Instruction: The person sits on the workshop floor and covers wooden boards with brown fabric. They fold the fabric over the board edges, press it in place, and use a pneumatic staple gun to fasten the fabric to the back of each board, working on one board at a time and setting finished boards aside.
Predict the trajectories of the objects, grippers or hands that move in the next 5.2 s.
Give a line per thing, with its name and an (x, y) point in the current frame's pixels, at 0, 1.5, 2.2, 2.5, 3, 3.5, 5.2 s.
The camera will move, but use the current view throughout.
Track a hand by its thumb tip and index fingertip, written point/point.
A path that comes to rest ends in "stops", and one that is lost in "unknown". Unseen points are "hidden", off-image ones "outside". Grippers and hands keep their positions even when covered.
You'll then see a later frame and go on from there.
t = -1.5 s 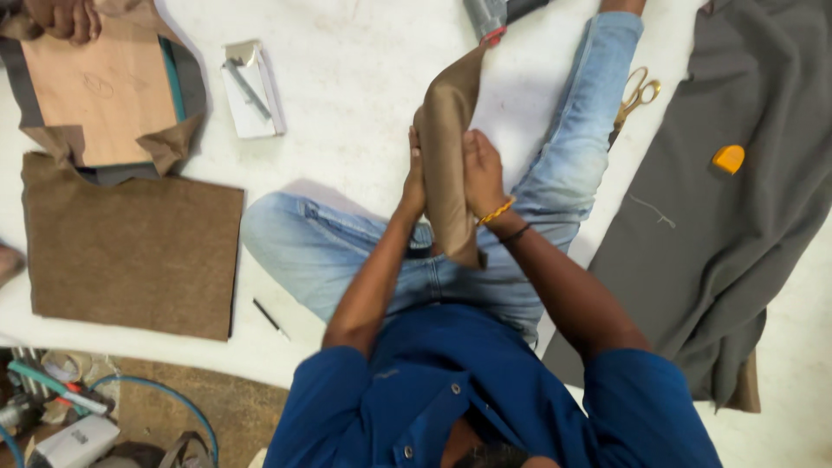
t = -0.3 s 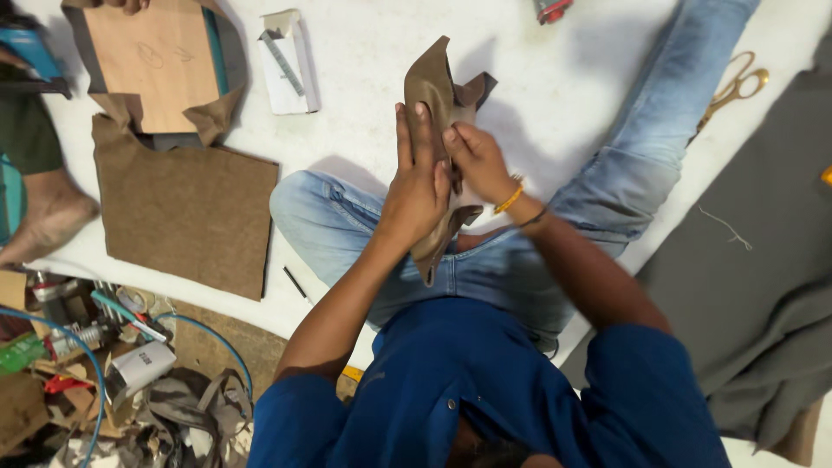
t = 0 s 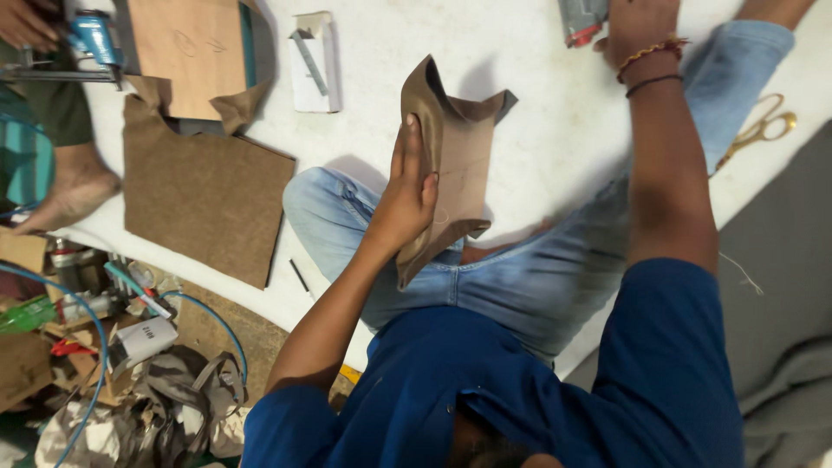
board with loose brown fabric: (445, 169) (428, 160) (384, 78) (436, 149) (471, 135) (449, 139) (418, 195)
grey and red pneumatic staple gun: (588, 20) (532, 89) (536, 48) stops
gold-handled scissors: (751, 135) (751, 135) (751, 135) (751, 135) (751, 135) (751, 135) (429, 35)
left hand: (433, 175)/(410, 118) (406, 172)/(356, 112) (406, 101)/(407, 67) (425, 118)/(447, 94) (427, 92)/(436, 67) (453, 145)/(440, 91) (441, 217)/(382, 167)
right hand: (594, 31)/(612, 14) (527, 135)/(547, 94) (423, 111)/(428, 64) (448, 131)/(448, 102) (471, 115)/(473, 70) (475, 125)/(452, 95) (492, 71)/(492, 56)

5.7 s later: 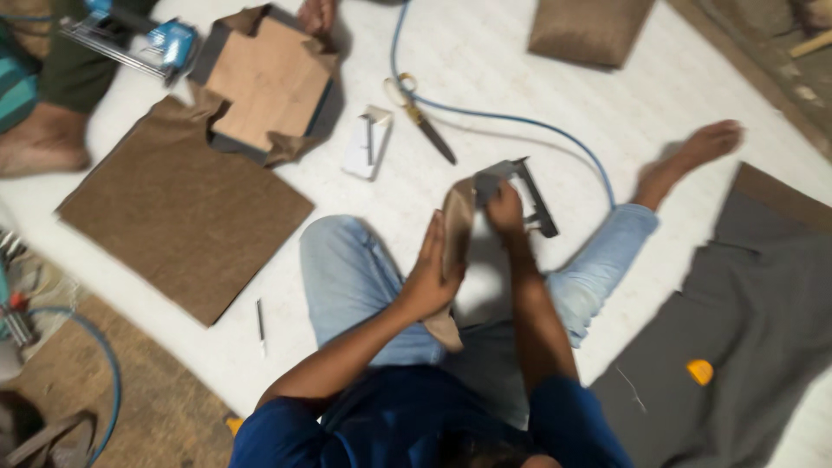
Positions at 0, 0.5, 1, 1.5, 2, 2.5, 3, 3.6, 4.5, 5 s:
board with loose brown fabric: (452, 254) (463, 246) (473, 241) (473, 246) (425, 240) (410, 254) (409, 254) (415, 244) (429, 237) (470, 240)
finished brown upholstered board: (588, 29) (588, 29) (588, 29) (588, 29) (588, 29) (576, 32) (566, 35) (518, 33) (503, 111) (503, 111)
left hand: (462, 264)/(438, 215) (476, 245)/(454, 197) (472, 230)/(459, 201) (433, 197)/(433, 199) (438, 239)/(407, 187) (407, 283)/(377, 232) (410, 270)/(384, 220) (421, 240)/(399, 192) (404, 214)/(431, 215) (430, 215)/(433, 212)
right hand: (478, 181)/(474, 175) (473, 235)/(477, 212) (488, 234)/(486, 212) (494, 238)/(497, 210) (484, 228)/(473, 217) unknown

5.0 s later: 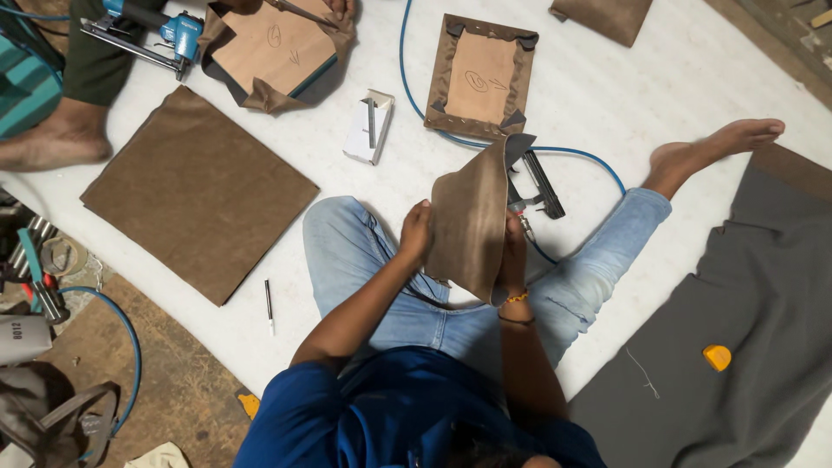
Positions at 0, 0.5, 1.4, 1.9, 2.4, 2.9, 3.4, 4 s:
board with loose brown fabric: (471, 221) (470, 222) (471, 222) (469, 222) (460, 220) (448, 219) (446, 215) (469, 209)
left hand: (431, 197)/(435, 196) (433, 194)/(439, 203) (433, 184)/(429, 186) (428, 185)/(424, 185) (438, 177)/(437, 165) (441, 220)/(428, 186) (454, 227)/(432, 183) (469, 225)/(453, 180)
right hand: (497, 226)/(491, 210) (501, 223)/(493, 208) (508, 213)/(492, 206) (501, 216)/(488, 206) (481, 215)/(474, 196) (456, 224)/(455, 202) (466, 213)/(449, 201) (484, 189)/(484, 199)

